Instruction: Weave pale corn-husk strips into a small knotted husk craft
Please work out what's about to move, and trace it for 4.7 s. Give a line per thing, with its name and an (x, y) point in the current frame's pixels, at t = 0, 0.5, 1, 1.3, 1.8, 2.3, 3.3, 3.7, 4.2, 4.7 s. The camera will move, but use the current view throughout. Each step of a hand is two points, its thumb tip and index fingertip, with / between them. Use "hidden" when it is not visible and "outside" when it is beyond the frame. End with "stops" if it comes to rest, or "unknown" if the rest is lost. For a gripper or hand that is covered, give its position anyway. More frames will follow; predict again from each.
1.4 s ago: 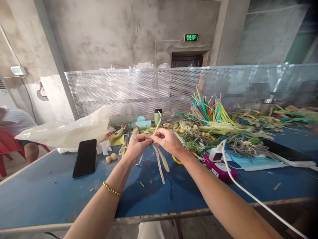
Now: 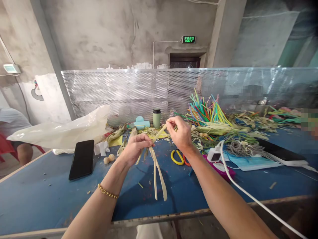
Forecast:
pale corn-husk strip weave: (152, 144) (146, 140) (152, 146) (150, 144) (150, 145) (150, 146) (149, 147) (148, 147) (146, 141) (148, 139)
left hand: (154, 143)/(151, 143) (146, 138)/(144, 139) (155, 146)/(152, 147) (152, 143)/(149, 144) (152, 144)/(149, 145) (152, 145)/(150, 146) (148, 147)/(147, 148) (149, 146)/(147, 148) (149, 137)/(145, 139) (147, 132)/(148, 136)
right hand: (168, 122)/(167, 125) (165, 126)/(166, 126) (168, 127)/(166, 130) (168, 127)/(164, 128) (168, 127)/(163, 127) (168, 127)/(165, 128) (156, 139)/(157, 143) (165, 133)/(165, 139) (164, 128)/(162, 131) (152, 140)/(154, 147)

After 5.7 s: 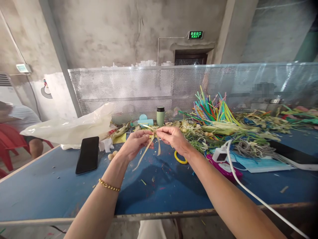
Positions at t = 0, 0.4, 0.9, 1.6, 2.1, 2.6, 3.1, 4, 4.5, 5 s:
left hand: (155, 137)/(155, 137) (157, 138)/(153, 139) (156, 139)/(152, 140) (153, 138)/(149, 139) (156, 142)/(154, 138) (155, 139)/(150, 137) (150, 135)/(147, 133) (160, 144)/(155, 139) (156, 136)/(152, 131) (152, 133)/(148, 128)
right hand: (156, 133)/(155, 136) (155, 136)/(155, 133) (159, 131)/(159, 134) (163, 133)/(164, 135) (164, 130)/(163, 132) (165, 129)/(165, 134) (154, 141)/(154, 145) (161, 132)/(161, 135) (157, 131)/(160, 136) (151, 136)/(156, 142)

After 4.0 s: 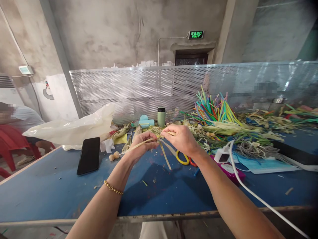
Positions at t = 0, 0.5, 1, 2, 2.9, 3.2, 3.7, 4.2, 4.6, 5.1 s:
pale corn-husk strip weave: (158, 139) (156, 136) (152, 135) (153, 136) (157, 140) (157, 143) (155, 145) (160, 147) stops
left hand: (161, 145)/(156, 140) (158, 137)/(153, 131) (153, 133)/(150, 129) (154, 135)/(153, 134) (160, 141)/(156, 143) (161, 145)/(156, 146) (162, 145)/(156, 146) (160, 150)/(159, 151) (160, 150)/(159, 151) (163, 153)/(159, 154)
right hand: (162, 133)/(162, 135) (158, 132)/(162, 137) (153, 136)/(157, 142) (160, 127)/(163, 135) (156, 131)/(162, 137) (153, 135)/(160, 143) (158, 142)/(152, 144) (161, 139)/(160, 140) (159, 138)/(158, 141) (155, 138)/(160, 145)

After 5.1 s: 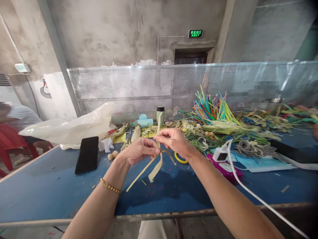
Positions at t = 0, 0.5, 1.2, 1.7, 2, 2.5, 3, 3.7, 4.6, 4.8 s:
pale corn-husk strip weave: (159, 147) (159, 146) (152, 137) (151, 137) (145, 135) (139, 131) (138, 130) (144, 133) (151, 137) (152, 137)
left hand: (162, 152)/(158, 153) (161, 146)/(156, 150) (154, 136)/(151, 137) (154, 135)/(150, 138) (146, 131)/(142, 132) (139, 128)/(136, 128) (138, 128)/(134, 129) (147, 132)/(144, 134) (153, 138)/(149, 140) (154, 138)/(150, 140)
right hand: (154, 137)/(159, 144) (155, 133)/(158, 138) (158, 136)/(156, 139) (156, 134)/(158, 140) (158, 138)/(157, 140) (158, 136)/(161, 139) (162, 134)/(157, 138) (162, 134)/(154, 135) (151, 142)/(155, 143) (153, 140)/(156, 141)

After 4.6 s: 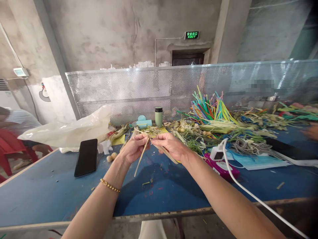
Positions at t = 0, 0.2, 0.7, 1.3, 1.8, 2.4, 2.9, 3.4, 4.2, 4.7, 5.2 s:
pale corn-husk strip weave: (149, 138) (150, 138) (151, 139) (151, 140) (153, 141) (158, 143) (157, 142) (157, 143) (158, 145) (155, 142) (153, 143)
left hand: (151, 139)/(147, 141) (152, 139)/(148, 141) (152, 139)/(149, 142) (153, 141)/(150, 142) (156, 141)/(153, 143) (160, 148)/(159, 149) (160, 147)/(158, 149) (159, 145)/(159, 146) (160, 149)/(159, 152) (157, 146)/(155, 147) (156, 142)/(151, 146)
right hand: (149, 143)/(152, 144) (150, 141)/(154, 141) (150, 142)/(154, 143) (151, 140)/(157, 144) (157, 130)/(162, 138) (156, 134)/(156, 138) (155, 133)/(158, 138) (157, 130)/(161, 135) (154, 132)/(158, 137) (154, 131)/(157, 135) (153, 135)/(153, 135)

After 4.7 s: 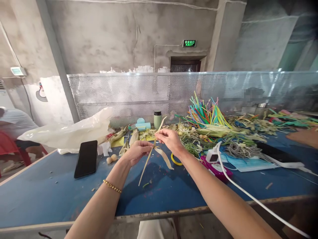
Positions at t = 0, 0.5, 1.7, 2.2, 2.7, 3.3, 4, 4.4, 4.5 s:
pale corn-husk strip weave: (155, 144) (152, 145) (149, 143) (150, 144) (149, 142) (149, 141) (146, 142) (150, 144) (150, 144)
left hand: (156, 148)/(154, 149) (155, 145)/(151, 148) (154, 145)/(150, 145) (155, 144)/(151, 144) (152, 140)/(149, 141) (151, 139)/(150, 144) (148, 138)/(147, 141) unknown
right hand: (154, 133)/(156, 138) (153, 138)/(152, 137) (152, 145)/(146, 141) (153, 144)/(147, 138) (154, 142)/(154, 146) (150, 146)/(153, 148) (147, 146)/(151, 151) (150, 146)/(153, 150) (150, 146)/(154, 150)

